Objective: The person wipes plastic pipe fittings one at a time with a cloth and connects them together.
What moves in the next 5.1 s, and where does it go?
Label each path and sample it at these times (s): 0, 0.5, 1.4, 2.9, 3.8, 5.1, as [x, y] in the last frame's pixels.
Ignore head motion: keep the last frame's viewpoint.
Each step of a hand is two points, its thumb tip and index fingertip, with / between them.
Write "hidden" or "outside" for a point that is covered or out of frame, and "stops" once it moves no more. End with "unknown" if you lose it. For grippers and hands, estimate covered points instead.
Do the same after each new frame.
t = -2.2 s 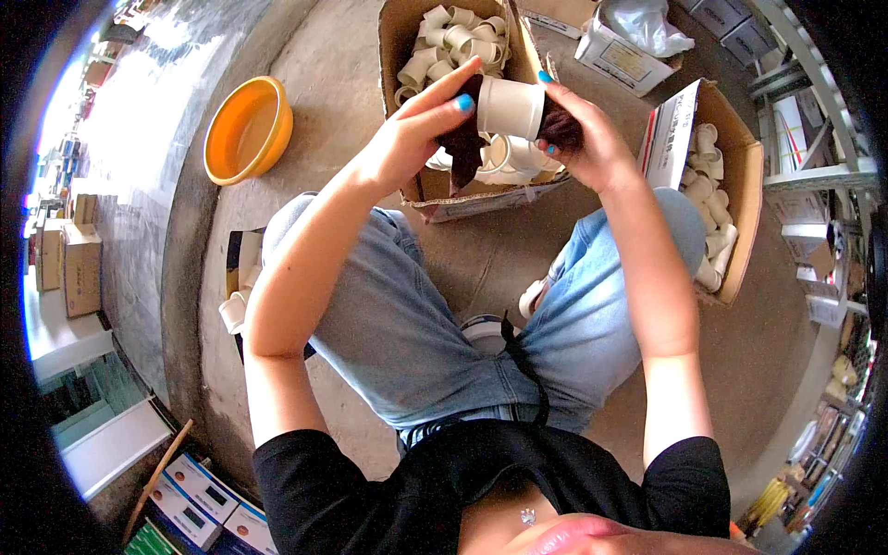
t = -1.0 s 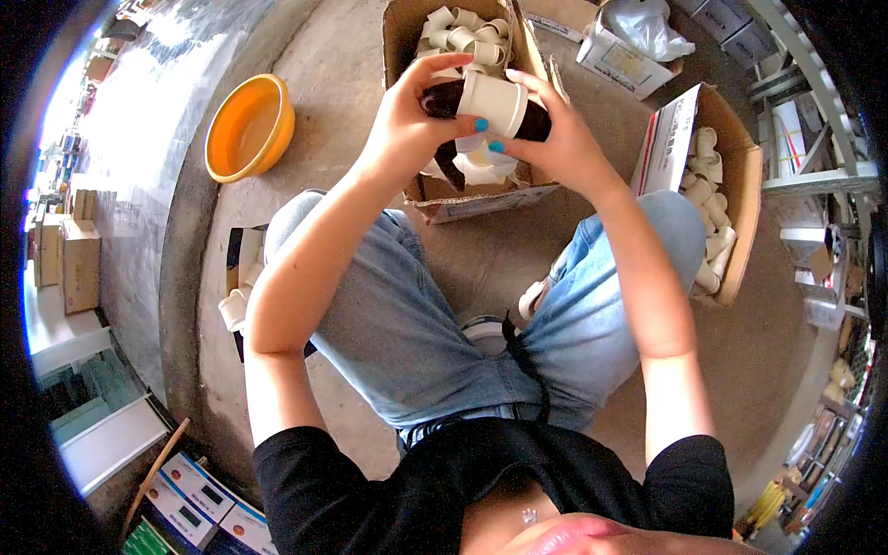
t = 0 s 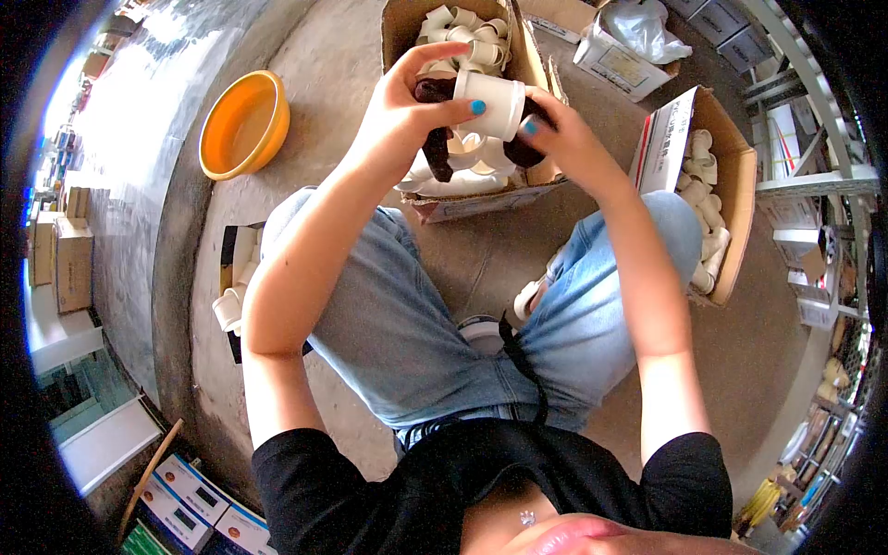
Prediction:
dark brown cloth: [437, 111] [439, 124] [436, 161] [443, 150] [421, 182] [437, 103]
strung bunch of white plastic pipe fittings: [486, 130] [491, 128] [484, 135] [501, 130] [514, 117] [521, 108]
left hand: [476, 111]/[468, 50] [480, 139]/[484, 82] [465, 92]/[458, 97] [471, 95]/[469, 74] [487, 158]/[481, 93] [418, 66]/[413, 57]
right hand: [505, 124]/[506, 94] [511, 146]/[512, 89] [514, 150]/[502, 101] [516, 141]/[518, 87] [542, 134]/[551, 68] [546, 99]/[564, 63]

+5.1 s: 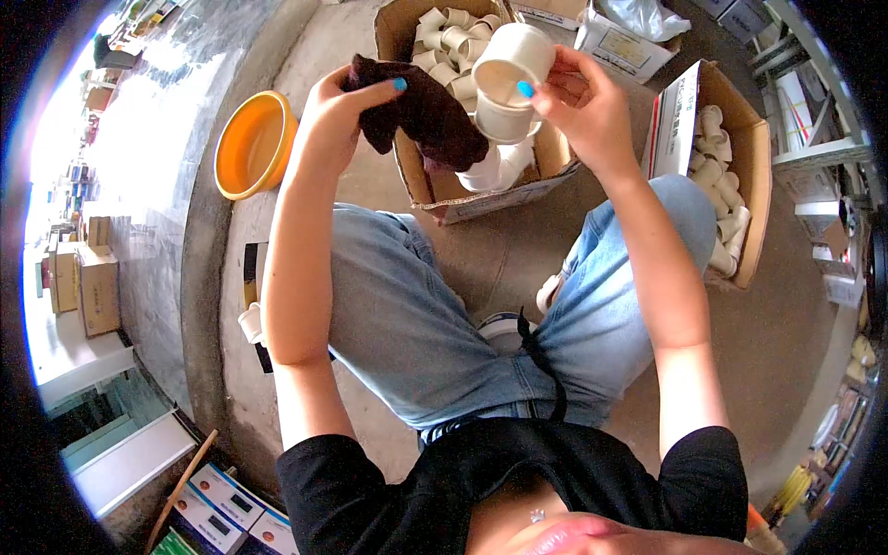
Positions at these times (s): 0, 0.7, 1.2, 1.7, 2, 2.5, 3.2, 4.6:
dark brown cloth: [423, 111] [394, 62] [481, 79] [430, 102] [448, 120] [465, 86] [439, 17] [454, 87]
strung bunch of white plastic pipe fittings: [505, 105] [500, 114] [497, 158] [470, 155] [479, 147] [489, 115] [449, 6] [467, 78]
left hand: [398, 79]/[395, 70] [372, 40]/[345, 40] [515, 110]/[469, 30] [427, 42]/[467, 67] [442, 46]/[430, 51] [442, 18]/[467, 44] [463, 13]/[422, 4] [448, 34]/[443, 56]
right hand: [527, 93]/[544, 54] [515, 92]/[543, 67] [503, 118]/[521, 66] [478, 156]/[475, 92] [475, 130]/[471, 61] [485, 112]/[479, 40] [478, 69]/[467, 18] [469, 94]/[460, 49]

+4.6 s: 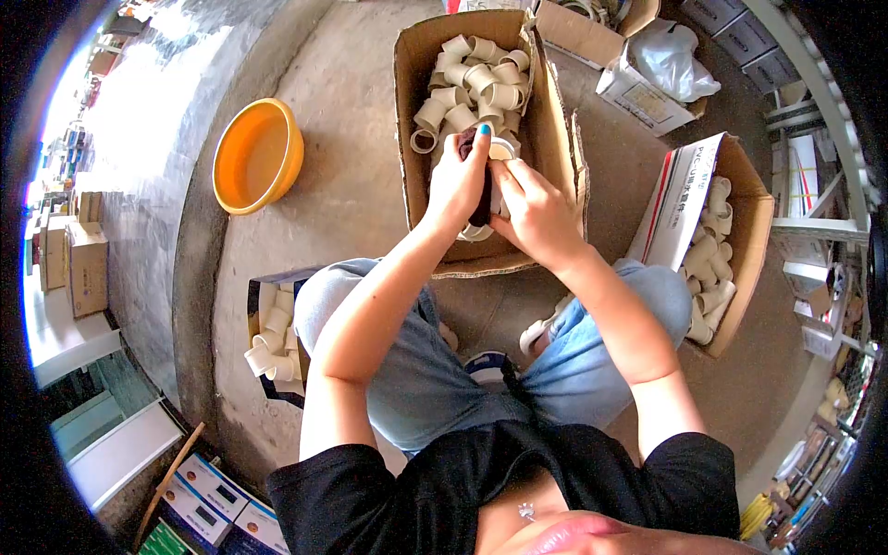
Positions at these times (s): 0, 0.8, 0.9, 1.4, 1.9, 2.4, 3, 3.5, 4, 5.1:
dark brown cloth: [480, 187] [444, 173] [468, 185] [474, 190] [461, 154] [475, 168] [460, 166] [479, 176] [457, 163] [460, 143]
strung bunch of white plastic pipe fittings: [497, 187] [472, 200] [483, 199] [489, 195] [486, 180] [483, 201] [478, 194] [485, 211] [486, 196] [478, 193]
left hand: [484, 128]/[472, 139] [446, 112]/[487, 136] [475, 119]/[472, 138] [467, 115]/[490, 146] [489, 130]/[485, 130] [456, 110]/[478, 138] [446, 107]/[480, 133] [485, 128]/[471, 147] [462, 142]/[497, 123] [432, 102]/[503, 108]
right hand: [496, 211]/[496, 162] [485, 224]/[500, 152] [492, 219]/[499, 156] [491, 224]/[502, 161] [499, 191]/[503, 127] [499, 205]/[500, 143] [489, 210]/[499, 144] [486, 226]/[501, 173] [499, 208]/[501, 143] [495, 214]/[489, 159]

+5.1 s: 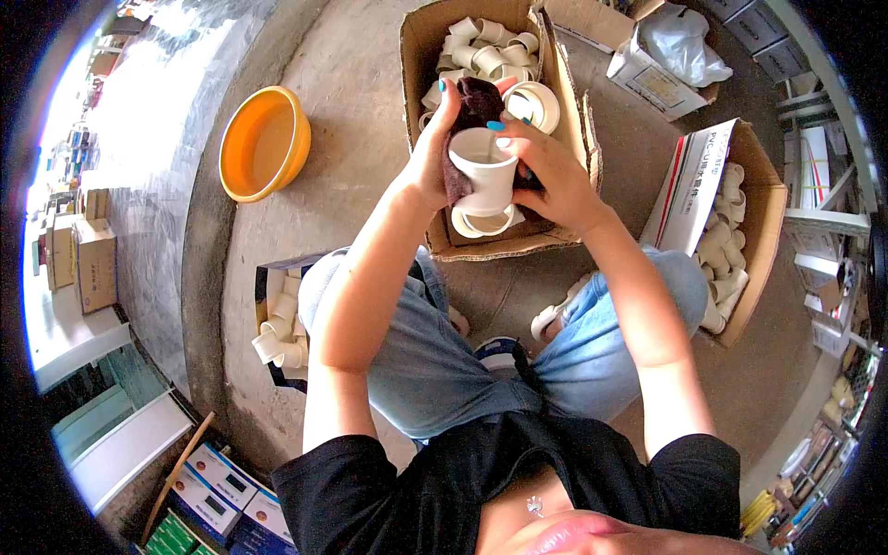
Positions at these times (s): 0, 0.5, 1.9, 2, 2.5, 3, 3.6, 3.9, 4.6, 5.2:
dark brown cloth: [469, 118] [466, 132] [467, 134] [465, 134] [467, 119] [472, 155] [537, 170] [542, 164] [520, 200] [535, 167]
strung bunch of white plastic pipe fittings: [488, 169] [483, 167] [490, 167] [489, 164] [518, 160] [537, 167] [562, 186] [563, 179] [561, 179] [579, 176]
left hand: [439, 75]/[513, 83] [466, 84]/[486, 102] [456, 91]/[481, 102] [458, 90]/[477, 104] [450, 62]/[452, 88] [471, 157]/[471, 108] [543, 204]/[568, 169] [520, 190]/[553, 153] [521, 180]/[537, 159] [528, 195]/[552, 143]
right hand: [507, 192]/[499, 133] [501, 193]/[504, 119] [513, 188]/[519, 108] [513, 191]/[518, 109] [536, 139]/[542, 117] [574, 142]/[572, 138] [575, 160]/[577, 151] [566, 166]/[587, 128] [568, 198]/[591, 141] [601, 163]/[597, 138]

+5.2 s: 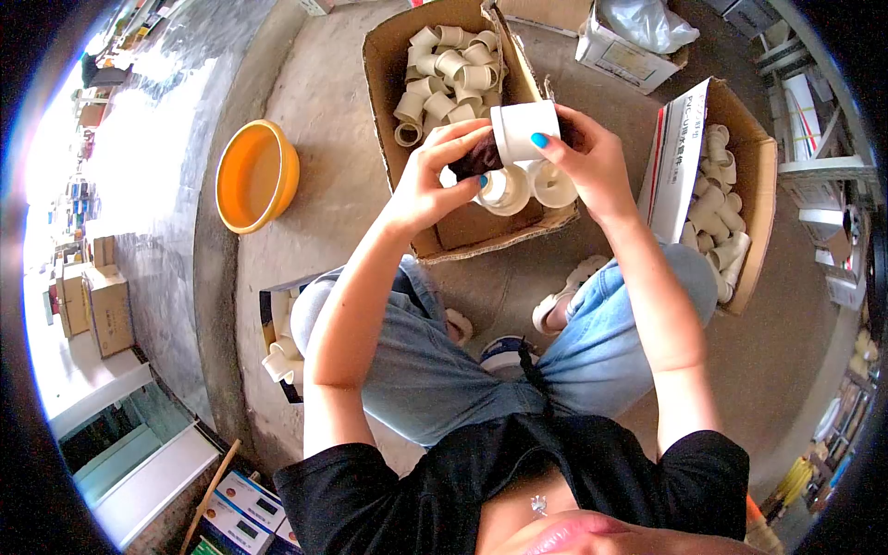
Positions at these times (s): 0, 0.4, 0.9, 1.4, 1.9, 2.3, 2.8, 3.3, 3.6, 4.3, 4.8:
dark brown cloth: [479, 155] [464, 165] [458, 166] [446, 166] [446, 174] [450, 176] [440, 164] [440, 166] [434, 177] [442, 241] [430, 175]
strung bunch of white plastic pipe fittings: [523, 155] [507, 174] [504, 168] [490, 157] [492, 167] [492, 160] [483, 169] [488, 165] [485, 189] [498, 272] [478, 224]
left hand: [477, 183]/[491, 129] [487, 194]/[490, 148] [464, 176]/[478, 136] [480, 185]/[472, 143] [486, 185]/[464, 146] [480, 184]/[471, 144] [481, 182]/[470, 150] [471, 180]/[462, 133] [469, 203]/[460, 154] [488, 263]/[464, 209] [474, 200]/[458, 158]
right hand: [539, 138]/[538, 116] [513, 159]/[511, 142] [521, 152]/[503, 142] [519, 178]/[508, 115] [522, 176]/[497, 117] [511, 179]/[506, 132] [504, 183]/[498, 118] [499, 189]/[502, 135] [500, 198]/[503, 131] [540, 255]/[512, 195] [524, 168]/[497, 137]

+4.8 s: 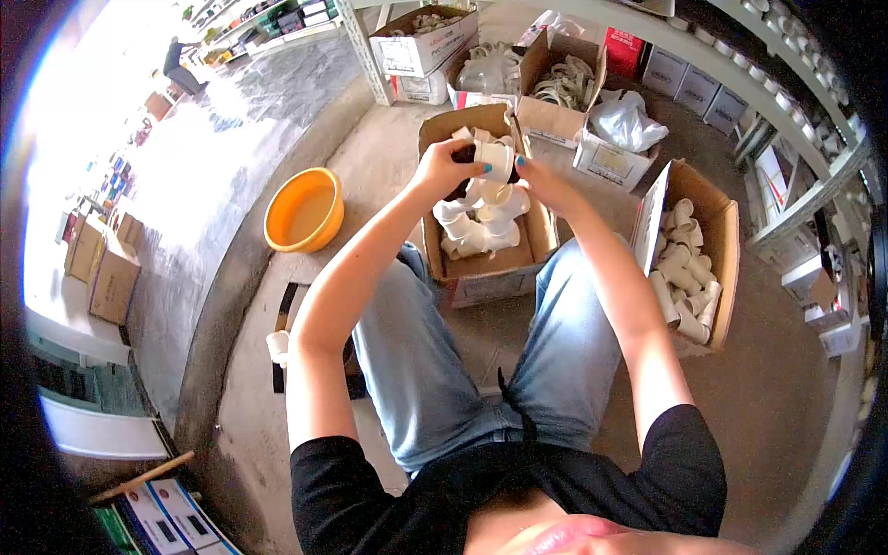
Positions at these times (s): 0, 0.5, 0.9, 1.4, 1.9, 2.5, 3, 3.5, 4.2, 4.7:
strung bunch of white plastic pipe fittings: [484, 197] [492, 182] [490, 182] [479, 186] [485, 152] [478, 171] [476, 162] [481, 157] [483, 166] [486, 158]
left hand: [484, 169]/[478, 152] [481, 166]/[478, 147] [479, 161]/[478, 140] [473, 165]/[476, 146] [472, 151]/[476, 124] [467, 163]/[469, 141] [464, 165]/[465, 147] [474, 157]/[471, 136] [476, 160]/[474, 144] [472, 164]/[472, 146]
right hand: [511, 161]/[500, 158] [501, 151]/[498, 145] [500, 143]/[498, 152] [493, 174]/[492, 128] [495, 145]/[491, 136] [487, 160]/[480, 158] [486, 166]/[478, 133] [491, 144]/[485, 139] [502, 145]/[491, 138] [494, 159]/[490, 131]

